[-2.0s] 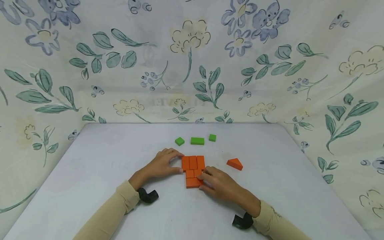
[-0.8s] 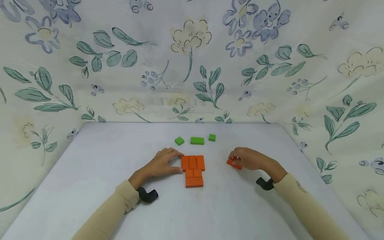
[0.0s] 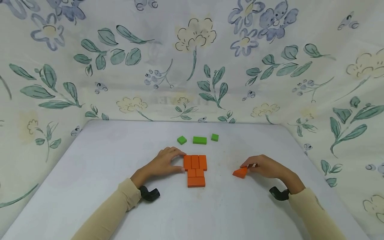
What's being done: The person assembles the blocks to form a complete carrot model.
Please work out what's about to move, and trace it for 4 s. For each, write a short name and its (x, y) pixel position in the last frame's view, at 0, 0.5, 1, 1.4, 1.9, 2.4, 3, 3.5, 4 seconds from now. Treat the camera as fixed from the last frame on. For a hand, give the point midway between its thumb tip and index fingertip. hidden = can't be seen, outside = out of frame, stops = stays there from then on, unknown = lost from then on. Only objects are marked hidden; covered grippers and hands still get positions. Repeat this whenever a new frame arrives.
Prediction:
orange triangular block: (241, 173) (238, 173) (215, 181) (201, 190) (197, 191) stops
right hand: (241, 170) (241, 173) (218, 181) (205, 188) (201, 191) (201, 191) stops

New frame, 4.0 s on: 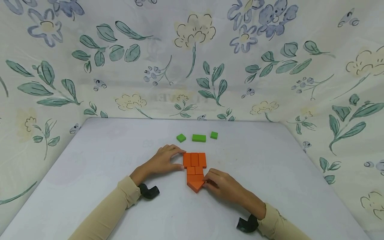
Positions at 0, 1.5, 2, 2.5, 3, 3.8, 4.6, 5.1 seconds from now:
long green rectangular block: (199, 138) (199, 138) (199, 138) (198, 138) (197, 138) (193, 148) stops
right hand: (200, 185) (209, 166) (204, 141) (199, 139) (198, 139) (194, 149) stops

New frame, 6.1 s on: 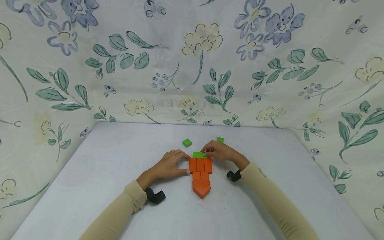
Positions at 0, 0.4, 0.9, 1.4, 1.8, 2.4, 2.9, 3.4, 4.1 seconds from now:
small green square block: (220, 140) (220, 140) (220, 140) (219, 141) (220, 141) (220, 143) (220, 143) (215, 144) (210, 148)
right hand: (199, 155) (199, 155) (199, 154) (215, 140) (221, 140) (218, 144) (219, 144) (214, 147) (208, 150)

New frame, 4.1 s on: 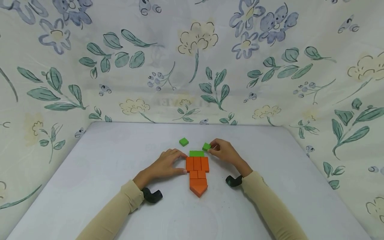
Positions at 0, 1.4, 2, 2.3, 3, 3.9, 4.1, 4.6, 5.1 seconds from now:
right hand: (205, 149) (204, 151) (202, 145) (194, 140) (181, 142) (183, 144) (184, 145) stops

